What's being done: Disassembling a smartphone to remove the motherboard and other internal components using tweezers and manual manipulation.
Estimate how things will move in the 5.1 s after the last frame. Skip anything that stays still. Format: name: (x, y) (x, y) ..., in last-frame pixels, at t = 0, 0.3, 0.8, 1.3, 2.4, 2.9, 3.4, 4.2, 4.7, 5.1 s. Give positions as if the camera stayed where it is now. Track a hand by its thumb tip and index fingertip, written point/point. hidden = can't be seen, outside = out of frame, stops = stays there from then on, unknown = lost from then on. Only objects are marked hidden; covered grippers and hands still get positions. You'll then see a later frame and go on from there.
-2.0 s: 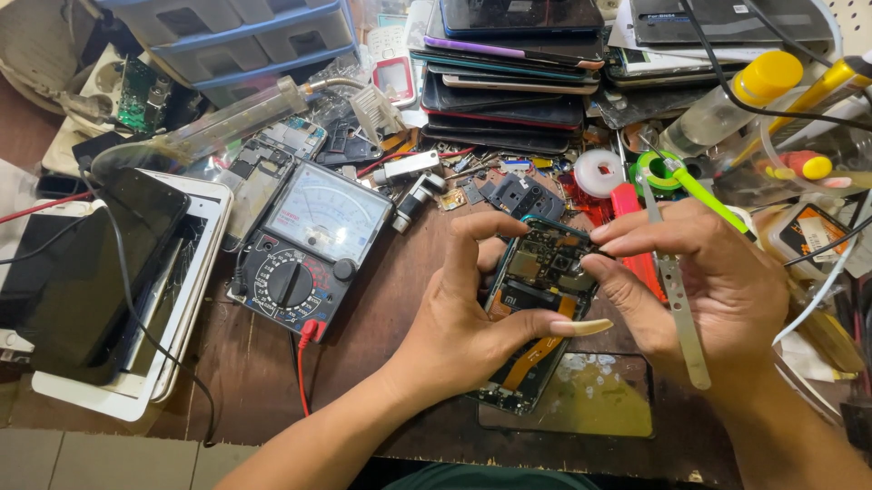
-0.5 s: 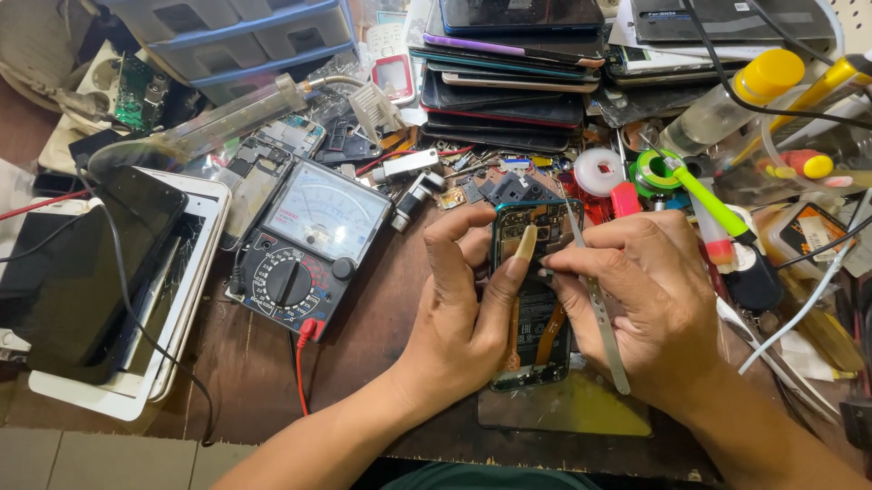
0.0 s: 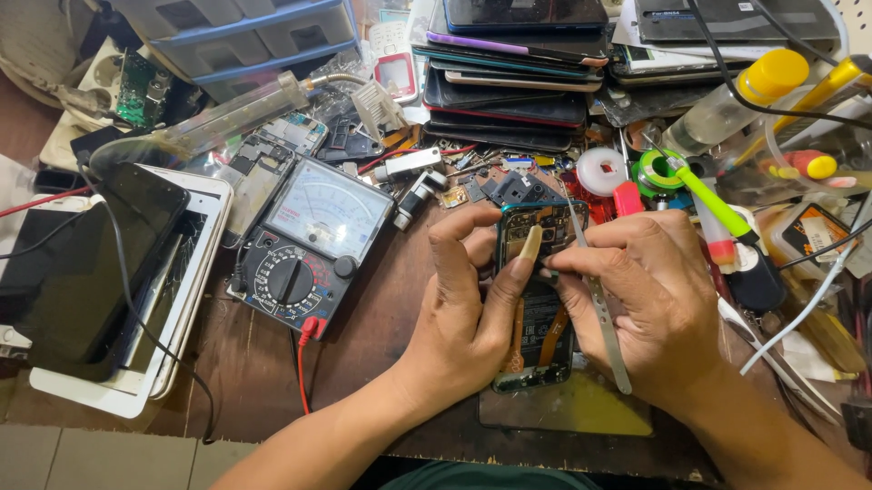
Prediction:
opened smartphone body with orange flex cable: (534, 299) (539, 305) (534, 303) (535, 312) (477, 229) (513, 182) (539, 171) stops
metal tweezers: (598, 299) (602, 298) (655, 273) (626, 283) (806, 269) (837, 257) (824, 264) (737, 264) (698, 267) (681, 268)
phone motherboard: (535, 237) (541, 242) (547, 239) (557, 247) (669, 168) (708, 158) (692, 170) (612, 196) (561, 235) (562, 241)
camera module with copper connector: hidden hidden (546, 236) hidden hidden hidden hidden hidden (570, 232) (556, 235)
left hand: (524, 259)/(503, 221) (529, 267)/(511, 226) (511, 248)/(493, 220) (515, 255)/(512, 226) (424, 197)/(392, 153) (486, 177)/(421, 184) (518, 172)/(457, 183) (511, 182)/(442, 184) (503, 228)/(500, 202) (532, 216)/(557, 206)
right hand: (563, 263)/(558, 260) (562, 264)/(568, 261) (594, 245)/(605, 229) (563, 254)/(574, 209) (715, 179)/(742, 175) (756, 174)/(803, 175) (747, 181)/(774, 181) (655, 199)/(673, 197) (599, 227)/(606, 223) (601, 232)/(606, 218)

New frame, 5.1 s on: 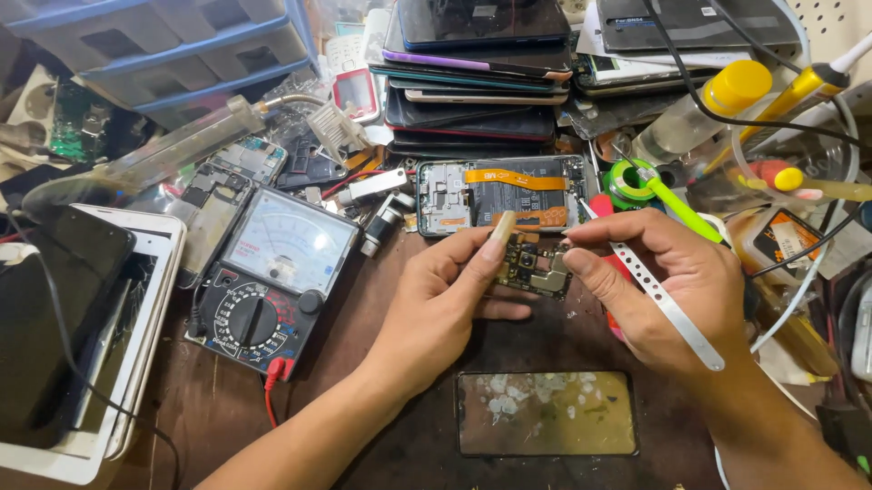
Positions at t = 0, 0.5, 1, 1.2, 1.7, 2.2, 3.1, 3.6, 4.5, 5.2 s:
metal tweezers: (654, 290) (654, 289) (612, 329) (626, 316) (673, 255) (637, 256) (625, 251) (628, 254) (620, 256) (618, 258)
phone motherboard: (534, 265) (530, 279) (524, 276) (526, 279) (515, 298) (502, 300) (505, 310) (498, 301) (504, 308) (499, 301)
camera module with copper connector: (527, 259) (528, 274) (531, 272) (523, 273) (519, 302) (511, 311) (512, 312) (512, 313) hidden (511, 311)
left hand: (500, 243)/(527, 228) (493, 263)/(529, 244) (496, 272)/(528, 252) (502, 272)/(527, 247) (540, 338)/(537, 278) (538, 330)/(521, 305) (538, 339)/(522, 314) (535, 328)/(520, 304) (539, 343)/(525, 310) (535, 331)/(519, 301)
right hand: (573, 254)/(578, 239) (580, 246)/(591, 225) (553, 277)/(545, 261) (581, 267)/(562, 232) (588, 263)/(574, 251) (570, 270)/(556, 272) (571, 275)/(556, 284) (562, 273)/(552, 274) (562, 286)/(556, 285) (555, 276)/(551, 278)

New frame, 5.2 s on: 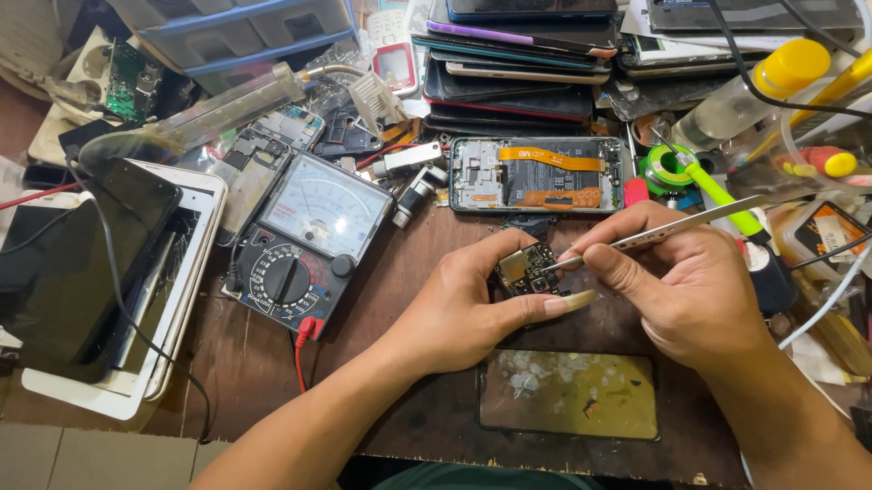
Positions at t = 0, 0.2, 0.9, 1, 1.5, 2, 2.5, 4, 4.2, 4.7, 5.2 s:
metal tweezers: (651, 234) (648, 233) (643, 232) (646, 230) (645, 232) (742, 212) (744, 213) (721, 222) (720, 221) (719, 221) (668, 380)
phone motherboard: (527, 272) (528, 273) (530, 277) (528, 274) (529, 273) (529, 251) hidden (511, 257) (510, 257) (496, 228) (479, 192)
camera module with copper connector: (540, 283) hidden hidden hidden hidden hidden hidden hidden hidden (523, 252) (523, 252)
left hand: (563, 302)/(547, 275) (564, 304)/(547, 279) (564, 306)/(549, 279) (564, 302)/(546, 276) (564, 306)/(547, 273) (522, 232)/(534, 236) (513, 240)/(538, 242) (518, 257)/(501, 253) (519, 259)/(504, 252) (511, 231)/(501, 226) (458, 187)/(460, 210)
right hand: (585, 250)/(581, 254) (583, 250)/(576, 256) (586, 250)/(583, 255) (591, 245)/(585, 250) (589, 248)/(583, 251) (658, 197)/(652, 202) (650, 199)/(641, 198) (628, 211)/(623, 210) (628, 212)/(623, 211) (627, 215)/(625, 211) (585, 399)/(589, 391)

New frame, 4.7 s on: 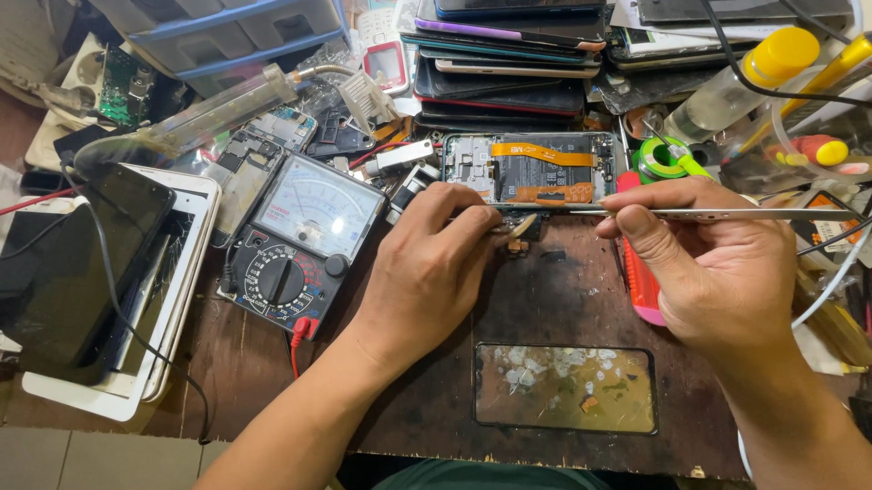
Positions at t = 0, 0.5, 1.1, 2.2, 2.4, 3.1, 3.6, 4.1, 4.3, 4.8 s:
metal tweezers: (708, 214) (659, 373) (627, 385) (635, 261) (686, 256) (665, 238) (647, 226) (642, 226) (643, 228) (633, 231)
phone motherboard: (486, 225) (468, 190) (452, 182) (503, 210) (509, 211) (503, 213) (505, 217) (505, 219) (507, 221) (508, 230)
left hand: (501, 227)/(491, 223) (446, 185)/(449, 208) (428, 174)/(429, 199) (470, 198)/(488, 182) (482, 206)/(495, 186) (514, 253)/(472, 200) (526, 261)/(469, 203) (529, 264)/(474, 203) (529, 264)/(476, 203) (530, 266)/(494, 215)
right hand: (617, 209)/(615, 205) (577, 394)/(581, 386) (605, 372)/(601, 392) (556, 234)/(553, 184) (621, 199)/(601, 151) (596, 237)/(580, 222) (593, 230)/(571, 224) (585, 224)/(562, 220) (582, 225)/(563, 226) (579, 231)/(558, 242)

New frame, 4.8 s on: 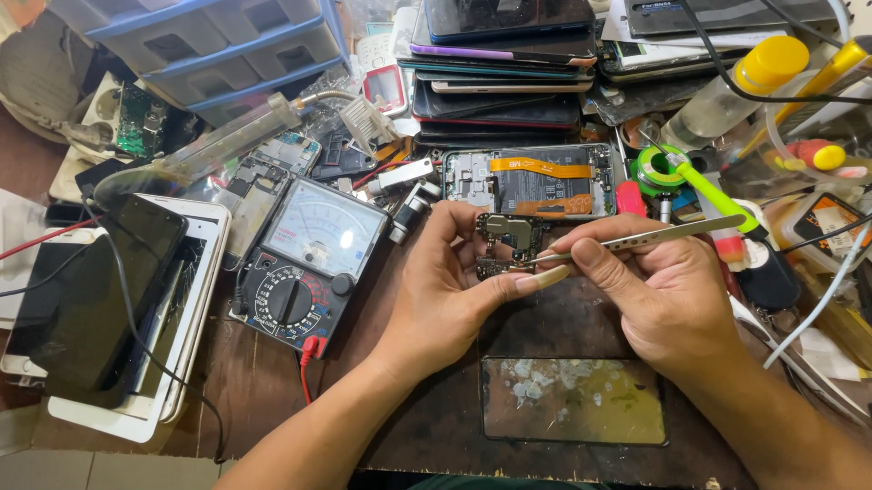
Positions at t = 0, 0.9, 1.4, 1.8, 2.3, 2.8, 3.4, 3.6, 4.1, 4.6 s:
metal tweezers: (631, 242) (610, 345) (587, 359) (575, 294) (580, 269) (588, 293) (632, 265) (586, 301) (607, 274) (603, 283)
phone motherboard: (507, 245) (446, 203) (436, 198) (444, 214) (485, 246) (503, 286) (549, 243) (535, 283) (505, 252) (509, 259)
left hand: (530, 280)/(493, 231) (486, 225)/(442, 213) (443, 200)/(432, 201) (428, 197)/(441, 211) (413, 202)/(478, 233) (434, 216)/(512, 270) (466, 228)/(507, 195) (497, 257)/(521, 208) (417, 211)/(511, 199) (427, 213)/(520, 213)
right hand: (577, 243)/(557, 254) (546, 358)/(550, 348) (552, 348)/(570, 372) (527, 278)/(536, 291) (534, 256)/(544, 253) (527, 319)/(528, 236) (545, 279)/(573, 211) (508, 318)/(528, 248) (530, 298)/(555, 214) (533, 297)/(546, 229)

